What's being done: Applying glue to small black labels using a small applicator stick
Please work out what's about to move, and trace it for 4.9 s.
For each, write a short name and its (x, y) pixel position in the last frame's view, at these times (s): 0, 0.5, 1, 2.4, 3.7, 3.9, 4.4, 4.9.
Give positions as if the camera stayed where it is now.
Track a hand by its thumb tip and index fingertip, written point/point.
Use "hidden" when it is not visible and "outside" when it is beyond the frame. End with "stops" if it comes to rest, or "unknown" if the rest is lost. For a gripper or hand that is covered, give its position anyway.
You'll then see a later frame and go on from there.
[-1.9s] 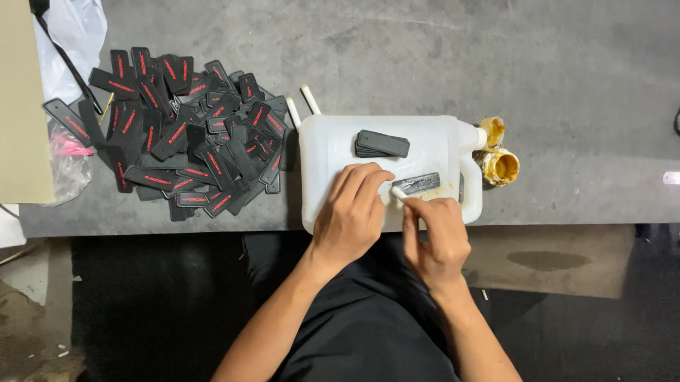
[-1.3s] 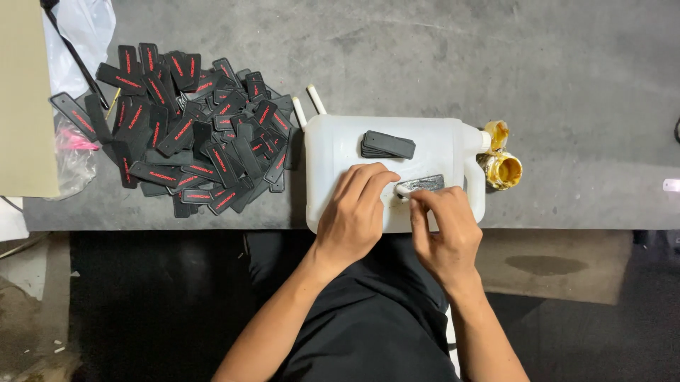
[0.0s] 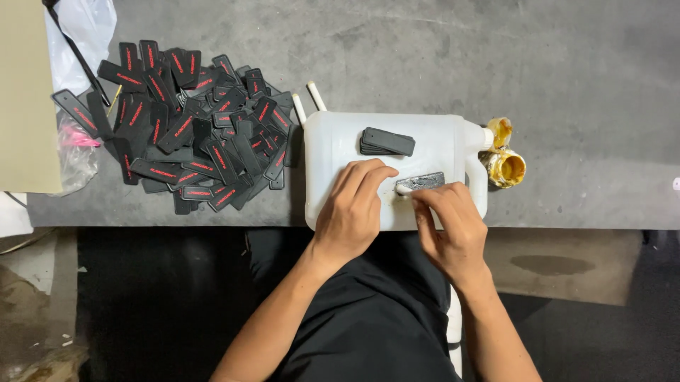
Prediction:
white applicator stick: (407, 190) (431, 193) (417, 187) (432, 188) (421, 205) (434, 197) (485, 224) (490, 231)
small black label: (421, 183) (421, 183) (421, 183) (421, 183) (421, 183) (421, 183) (419, 186) (414, 196)
left hand: (365, 183)/(396, 170) (366, 182)/(396, 171) (368, 182)/(398, 170) (374, 179)/(401, 170) (378, 181)/(403, 171) (382, 182)/(404, 169) (410, 205)/(409, 191) (409, 206)/(419, 199)
right hand: (422, 195)/(413, 196) (445, 196)/(439, 196) (428, 190)/(423, 190) (444, 192)/(439, 191) (428, 210)/(424, 210) (439, 206)/(433, 204) (504, 232)/(497, 228) (508, 237)/(503, 233)

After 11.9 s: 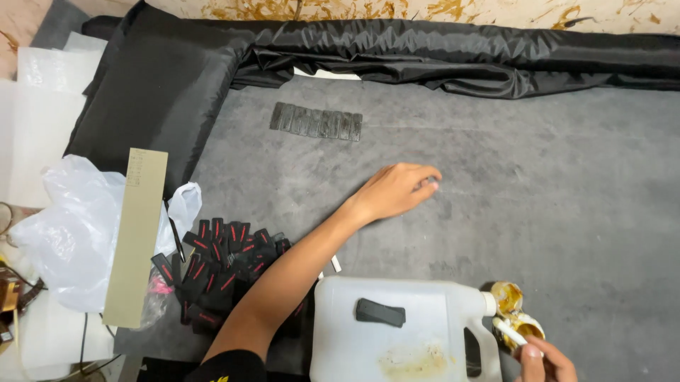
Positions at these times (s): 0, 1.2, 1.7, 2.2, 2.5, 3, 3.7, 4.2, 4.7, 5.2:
white applicator stick: (512, 334) outside (541, 340) (527, 327) (553, 338) outside outside (429, 373) (408, 377) (390, 366)
small black label: (381, 311) (412, 360) stops
left hand: (433, 185)/(438, 182) outside/(406, 353) (401, 374)/(402, 365) (400, 372)/(395, 356) (400, 374)/(396, 361) (399, 376)/(395, 360) (395, 374)/(390, 361) (389, 369)/(386, 361) (383, 370)/(382, 359) (351, 358)/(372, 350)
right hand: (533, 346)/(532, 338) outside (539, 339)/(546, 337) (544, 328)/(545, 332) (575, 342)/(567, 341) outside outside (434, 378)/(430, 377) outside/(408, 381) (397, 373)/(393, 374)

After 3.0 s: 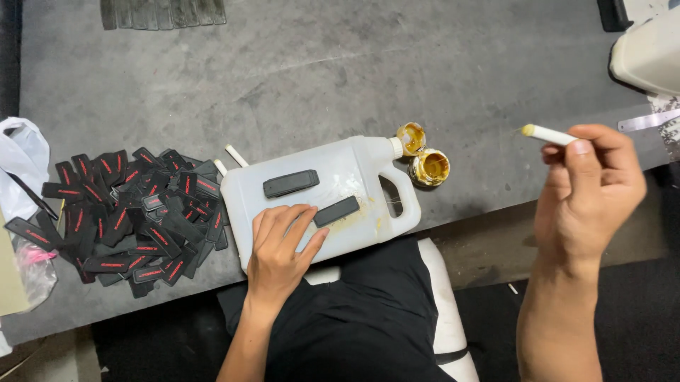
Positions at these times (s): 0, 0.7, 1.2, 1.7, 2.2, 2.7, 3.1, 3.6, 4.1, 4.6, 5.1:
white applicator stick: (551, 136) (407, 203) (347, 208) (329, 219) (311, 218) (308, 220) (315, 215) (322, 218) (313, 226) (328, 220) (326, 225)
left hand: (324, 226)/(315, 212) (320, 226)/(311, 216) (313, 223)/(307, 216) (306, 225)/(302, 215) (267, 222)/(284, 204) (261, 221)/(280, 203) (261, 220)/(280, 204) (261, 220)/(281, 203) (262, 220)/(281, 204) (268, 221)/(283, 204) (290, 223)/(299, 208)
right hand: (578, 138)/(575, 135) (420, 201)/(421, 195) (353, 211)/(349, 211) (334, 222)/(329, 222) (319, 222)/(315, 223) (318, 221)/(312, 223) (326, 214)/(317, 217) (335, 221)/(325, 224) (323, 228)/(318, 230) (338, 222)/(330, 225) (333, 229)/(328, 230)

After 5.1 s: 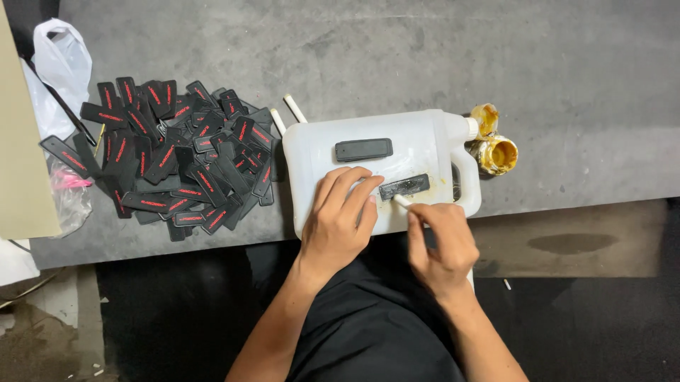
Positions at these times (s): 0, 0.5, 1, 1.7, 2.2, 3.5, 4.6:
white applicator stick: (405, 202) (415, 190) (412, 192) (429, 180) (407, 181) (439, 183) (439, 174)
left hand: (368, 193)/(381, 179) (374, 195)/(378, 181) (374, 196)/(378, 179) (381, 198)/(377, 186) stops
right hand: (412, 207)/(407, 208) (423, 193)/(420, 192) (421, 193)/(417, 194) (439, 182)/(436, 182) (418, 183)/(414, 182) (454, 186)/(446, 187) (453, 177)/(446, 178)

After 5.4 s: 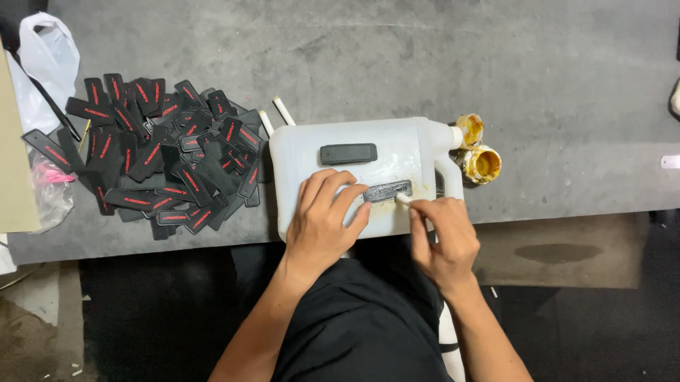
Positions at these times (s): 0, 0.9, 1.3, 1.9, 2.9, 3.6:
white applicator stick: (406, 199) (388, 204) (383, 208) (378, 210) (409, 201) (417, 206)
right hand: (414, 205)/(409, 205) (394, 210)/(389, 210) (389, 214)/(386, 213) (386, 213)/(383, 215) (417, 206)/(413, 206) (424, 210)/(420, 210)

